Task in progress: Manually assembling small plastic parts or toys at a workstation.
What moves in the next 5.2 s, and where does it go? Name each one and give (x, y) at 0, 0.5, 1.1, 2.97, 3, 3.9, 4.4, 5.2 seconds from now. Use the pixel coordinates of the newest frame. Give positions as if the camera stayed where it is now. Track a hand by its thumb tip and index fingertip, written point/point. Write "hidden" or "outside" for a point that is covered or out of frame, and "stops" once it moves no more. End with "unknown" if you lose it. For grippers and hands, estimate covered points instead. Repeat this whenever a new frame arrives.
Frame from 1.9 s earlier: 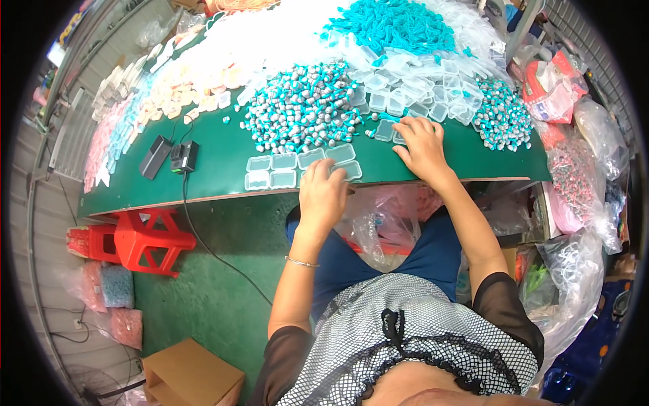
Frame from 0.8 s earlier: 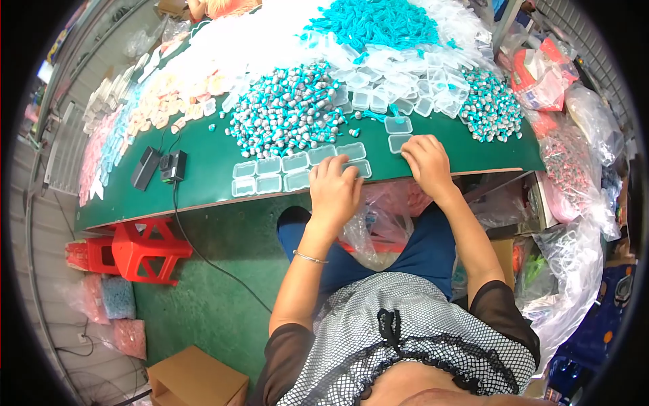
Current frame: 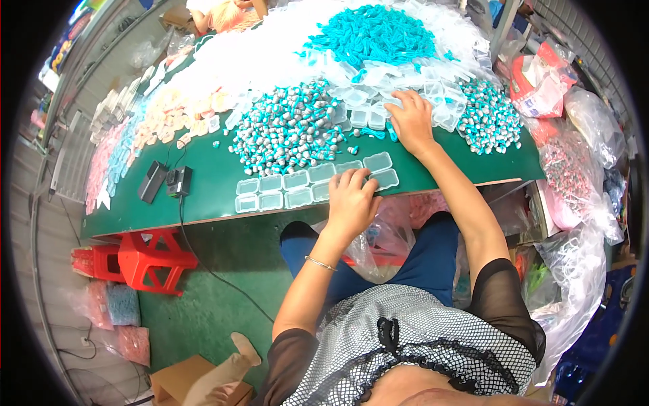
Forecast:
clear hinged plastic box: hidden (413, 149) (417, 174) (413, 167) (413, 166) (404, 168) stops
clear hinged plastic box: hidden hidden hidden hidden hidden (456, 150) (468, 161) (453, 156)
left hand: (378, 200)/(375, 186) (384, 183)/(385, 163) (413, 190)/(410, 177) (407, 187)/(407, 183) (406, 188)/(406, 183) (424, 186)/(425, 177) (453, 181)/(456, 173) (460, 182)/(456, 176)
right hand: (394, 117)/(387, 106) (421, 141)/(418, 128) (436, 185)/(439, 164) (449, 171)/(447, 171) (448, 170)/(447, 171) (467, 164)/(466, 158) (479, 161)/(477, 149) (454, 128)/(448, 116)

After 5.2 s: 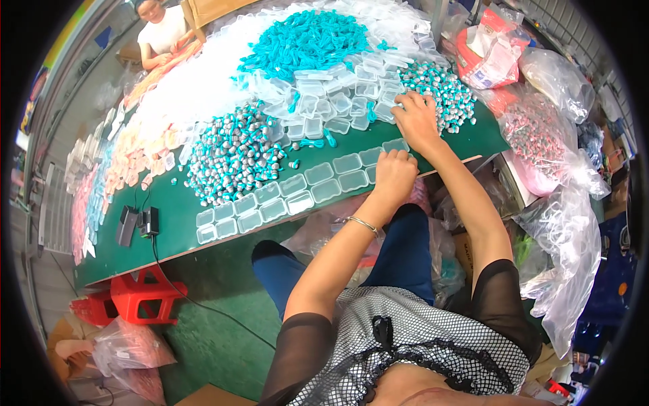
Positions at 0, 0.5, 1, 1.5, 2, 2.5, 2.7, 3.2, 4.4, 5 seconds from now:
clear hinged plastic box: (396, 149) (395, 154) (395, 154) (403, 155) (394, 160) (385, 168) stops
clear hinged plastic box: (386, 110) (386, 107) (420, 147) (432, 155) (413, 155) (407, 155) (405, 155) (399, 155) stops
teal plastic piece: hidden hidden (370, 112) (370, 112) (370, 112) (368, 112) (370, 112) (399, 130) (414, 159) hidden
teal plastic piece: hidden hidden (328, 139) (328, 139) (328, 139) (326, 141) (324, 141) (322, 143) (374, 151) (390, 165)
teal plastic piece: hidden hidden (311, 144) (311, 144) (311, 144) hidden hidden hidden (365, 153) (368, 158)
left hand: (415, 173)/(409, 168) (399, 145)/(396, 129) (409, 154)/(408, 158) (408, 171)/(400, 144) (397, 179)/(392, 157) (332, 146)/(339, 136) (328, 143)/(335, 139) (314, 149)/(319, 142) (384, 157)/(378, 156) (365, 168)/(366, 159)
right hand: (399, 119)/(391, 108) (402, 101)/(392, 91) (425, 149)/(427, 128) (437, 143)/(431, 133) (420, 142)/(416, 135) (379, 120)/(380, 112) (374, 117)/(375, 110) (414, 132)/(410, 128) (422, 161)/(421, 150) (403, 172)/(399, 162)

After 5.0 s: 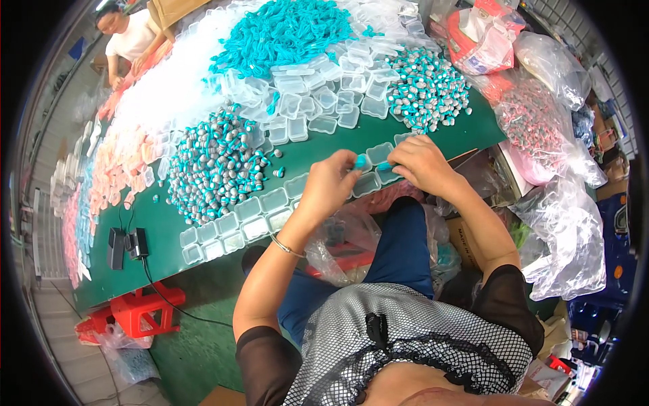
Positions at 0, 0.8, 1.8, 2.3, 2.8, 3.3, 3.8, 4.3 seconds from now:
teal plastic piece: (361, 161) (376, 175) (305, 224) stops
teal plastic piece: (273, 103) (273, 103) (269, 102) (333, 190) stops
bunch of teal plastic pieces: hidden hidden hidden hidden hidden (319, 32) (313, 14) (271, 163)
left hand: (357, 171)/(358, 160) (365, 188)/(365, 178) (318, 182)/(310, 166) (329, 206)/(319, 181) (331, 209)/(322, 185) (301, 206)/(290, 188) (279, 156)/(279, 143) (253, 155)/(254, 143)
right hand: (398, 171)/(393, 161) (399, 170)/(396, 164) (282, 98)/(278, 96) (348, 188)/(347, 182) (347, 178)/(343, 169) (313, 42)/(311, 26) (299, 21)/(299, 11) (270, 177)/(249, 148)

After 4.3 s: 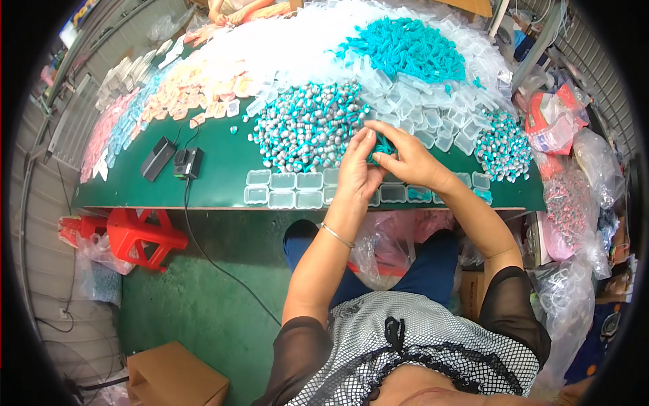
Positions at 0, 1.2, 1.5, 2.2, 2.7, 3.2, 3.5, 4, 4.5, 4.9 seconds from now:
bunch of teal plastic pieces: (380, 147) (356, 182) (354, 181) (320, 186) (328, 188) (302, 193) (302, 195) (303, 189) (283, 186) (267, 184)
left hand: (368, 133)/(367, 125) (344, 164)/(346, 157) (340, 165)/(347, 158) (309, 169)/(311, 160) (315, 170)/(322, 160) (287, 169)/(295, 160) (294, 172)/(296, 162) (289, 176)/(290, 159) (273, 181)/(265, 164) (272, 180)/(260, 168)
right hand: (378, 158)/(370, 125) (398, 194)/(392, 187) (373, 186)/(368, 172) (378, 191)/(379, 187) (363, 185)/(362, 175) (348, 185)/(345, 175) (347, 192)/(346, 186) (339, 185)/(340, 179) (313, 179)/(310, 174) (321, 192)/(319, 188)

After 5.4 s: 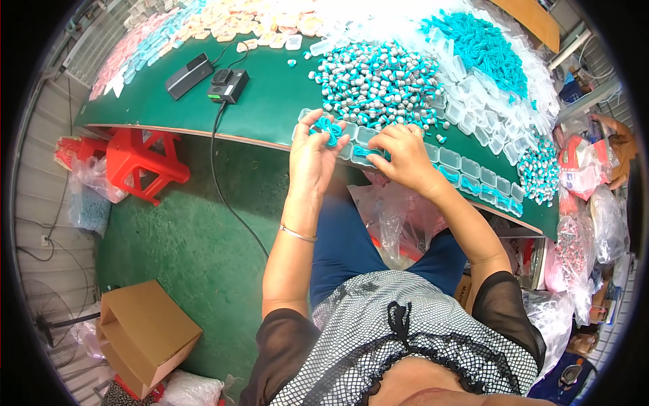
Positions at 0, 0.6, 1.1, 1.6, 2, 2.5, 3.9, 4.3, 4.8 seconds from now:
bunch of teal plastic pieces: (327, 130) (332, 133) (295, 128) (300, 129) (278, 131) hidden hidden hidden hidden
left hand: (326, 127)/(319, 111) (341, 132)/(329, 116) (296, 126)/(288, 111) (305, 128)/(295, 115) (297, 121)/(291, 112) (306, 145)/(294, 117) (308, 142)/(301, 121) (307, 143)/(299, 122) (292, 129)/(282, 99)
right hand: (371, 157)/(374, 148) (354, 138)/(346, 115) (343, 144)/(347, 136) (338, 142)/(340, 136) (315, 129)/(314, 115) (312, 130)/(312, 125) (309, 130)/(309, 122) stops

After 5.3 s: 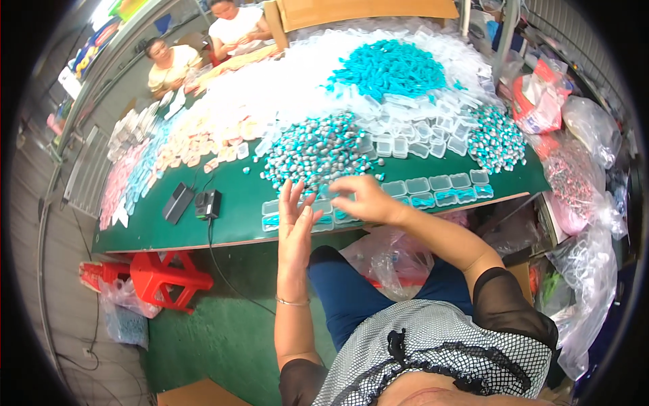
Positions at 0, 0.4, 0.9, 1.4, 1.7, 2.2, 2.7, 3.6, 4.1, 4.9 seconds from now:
left hand: (307, 207)/(291, 181) (296, 220)/(294, 210) (277, 227)/(270, 217) (276, 234)/(266, 210) (263, 231)/(260, 215) (335, 184)/(329, 184) (331, 179)/(328, 181) (301, 192)/(301, 182) (319, 203)/(318, 191) (330, 213)/(328, 201)
right hand: (335, 202)/(330, 190) (427, 128)/(428, 120) (415, 89)/(415, 83) (401, 138)/(396, 137) (449, 142)/(446, 139) (468, 171)/(465, 169) (470, 174)/(468, 172) (484, 153)/(483, 148) (473, 152)/(470, 148) (466, 155)/(466, 150)

